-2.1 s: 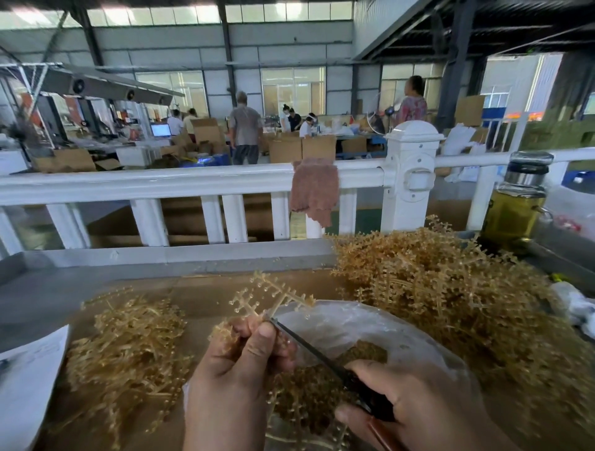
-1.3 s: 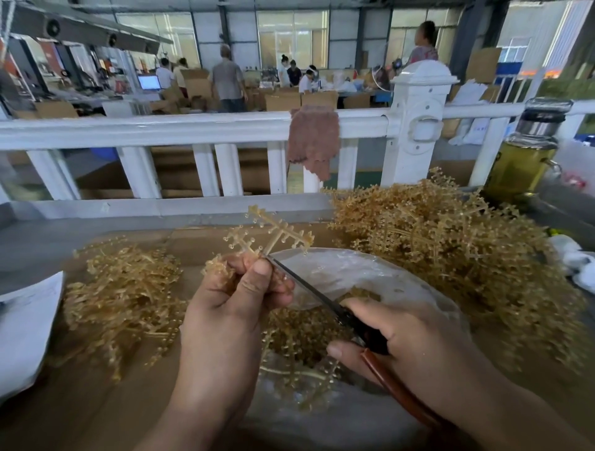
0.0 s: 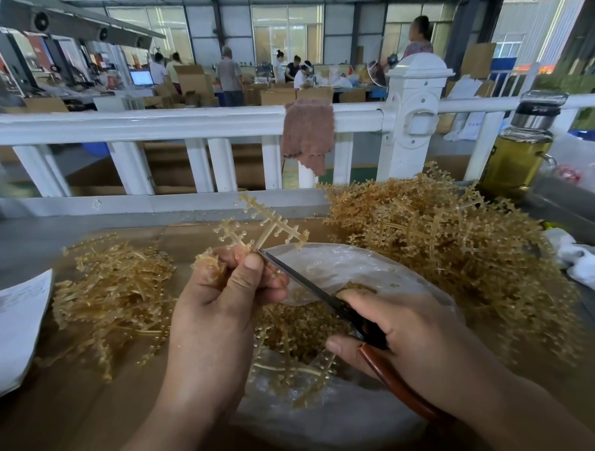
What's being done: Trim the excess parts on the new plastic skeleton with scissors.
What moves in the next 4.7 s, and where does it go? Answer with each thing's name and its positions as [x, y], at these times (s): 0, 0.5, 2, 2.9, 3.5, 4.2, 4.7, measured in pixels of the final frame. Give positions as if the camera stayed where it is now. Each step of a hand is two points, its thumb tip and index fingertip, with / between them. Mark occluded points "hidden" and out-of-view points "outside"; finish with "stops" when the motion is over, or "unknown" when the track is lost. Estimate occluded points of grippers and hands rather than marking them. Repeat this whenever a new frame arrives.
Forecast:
amber branched plastic skeleton: [258, 236] [257, 234] [253, 241] [278, 258] stops
left hand: [250, 257]/[265, 273] [248, 258]/[261, 268] [266, 268]/[255, 266] [285, 271]/[285, 274] [286, 276]/[277, 271] [290, 275]/[286, 273] [296, 273]/[287, 275]
right hand: [329, 340]/[344, 327] [331, 338]/[348, 330] [331, 340]/[336, 314] [323, 337]/[323, 299] [319, 342]/[320, 306] [326, 337]/[322, 299] [322, 338]/[319, 293]

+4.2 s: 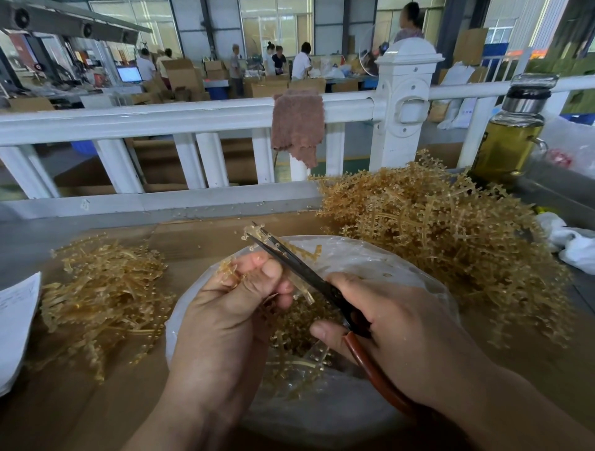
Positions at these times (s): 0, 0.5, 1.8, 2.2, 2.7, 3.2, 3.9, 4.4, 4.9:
left hand: [280, 268]/[276, 266] [285, 266]/[276, 268] [275, 263]/[270, 270] [274, 263]/[269, 270] [275, 264]/[273, 267] [273, 260]/[268, 268] [245, 254]/[256, 259] [244, 252]/[255, 254] [244, 256]/[248, 262]
right hand: [318, 329]/[314, 291] [314, 331]/[311, 285] [310, 327]/[315, 304] [310, 323]/[313, 302] [308, 320]/[306, 298] [307, 324]/[306, 300] [308, 329]/[323, 322] [309, 329]/[342, 330] [313, 334]/[323, 315]

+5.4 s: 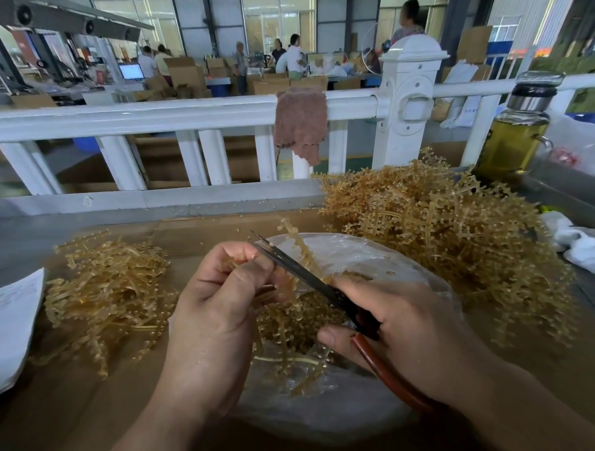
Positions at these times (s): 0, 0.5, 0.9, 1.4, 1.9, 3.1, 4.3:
red-handled scissors: [354, 313] [353, 313] [354, 312] [353, 308] [356, 274] [366, 287] [352, 317]
amber branched plastic skeleton: [286, 262] [287, 262] [290, 263] [286, 262] [292, 268] [231, 222] [222, 204]
left hand: [263, 265]/[270, 267] [271, 265]/[275, 269] [277, 267]/[280, 270] [277, 257]/[272, 265] [267, 256]/[278, 260] [235, 250]/[234, 254] [219, 240]/[219, 250]
right hand: [320, 329]/[323, 302] [318, 325]/[324, 300] [323, 322]/[325, 301] [319, 323]/[333, 313] [336, 285]/[323, 276] [330, 339]/[340, 253] [320, 357]/[354, 327]

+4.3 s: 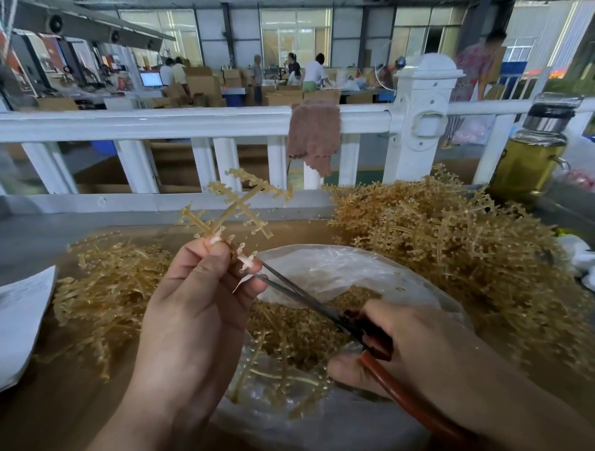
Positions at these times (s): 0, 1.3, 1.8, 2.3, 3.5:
red-handled scissors: [358, 333] [356, 326] [355, 326] [356, 324] [386, 273]
amber branched plastic skeleton: [232, 211] [246, 217] [243, 217] [239, 217] [277, 221]
left hand: [228, 246]/[228, 257] [243, 252]/[247, 261] [241, 252]/[250, 257] [241, 252]/[244, 253] [242, 264]/[252, 261]
right hand: [325, 373]/[359, 343] [328, 358]/[339, 330] [326, 357]/[339, 327] [334, 354]/[348, 328] [371, 284]/[375, 315]

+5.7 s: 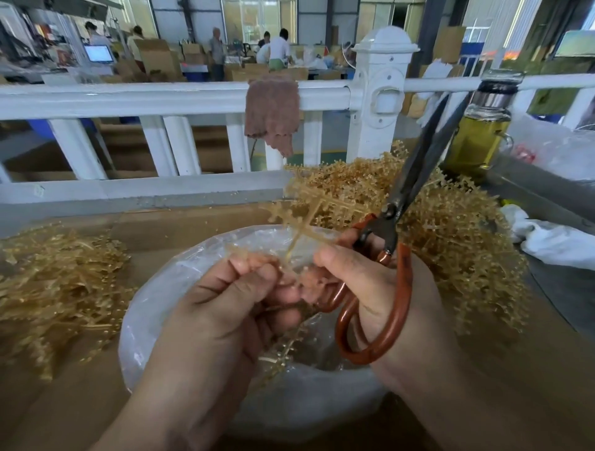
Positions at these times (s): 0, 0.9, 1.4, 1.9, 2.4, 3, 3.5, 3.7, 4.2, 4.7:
red-handled scissors: [386, 228] [303, 309] [305, 306] [309, 305] [310, 301] stops
amber branched plastic skeleton: [293, 242] [185, 209] [205, 213] [215, 222] [215, 219] [213, 213] [211, 214] [211, 215] [218, 219] [213, 217]
left hand: [293, 287]/[281, 273] [161, 230]/[167, 239] [177, 232]/[181, 244] [181, 236]/[196, 240] [179, 237]/[193, 244] [184, 239]/[196, 248] [184, 237]/[193, 248] [182, 235]/[195, 247] [191, 241]/[201, 248] [183, 240]/[196, 250]
right hand: [315, 247]/[326, 244] [266, 338]/[308, 320] [264, 339]/[300, 316] [272, 334]/[317, 321] [275, 328]/[327, 321] [279, 329]/[331, 320] [278, 334]/[331, 319] [279, 335]/[335, 319] [283, 342]/[337, 316] [284, 339]/[332, 317]

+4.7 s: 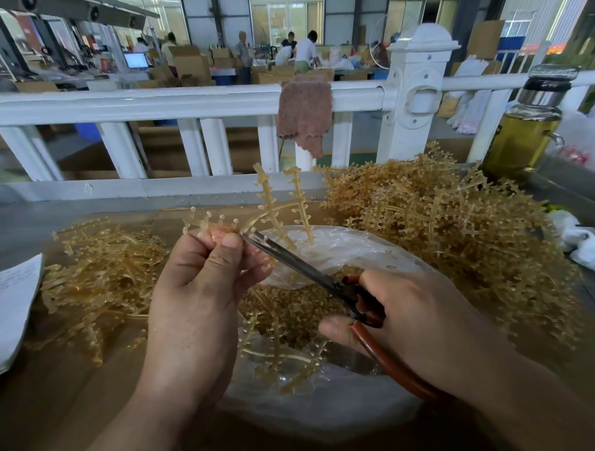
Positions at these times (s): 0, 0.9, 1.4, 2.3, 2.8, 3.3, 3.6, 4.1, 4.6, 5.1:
right hand: [330, 339]/[371, 320] [325, 332]/[380, 321] [320, 332]/[376, 323] [320, 334]/[379, 325] [326, 336]/[378, 321] [323, 336]/[378, 325] [322, 334]/[384, 326] stops

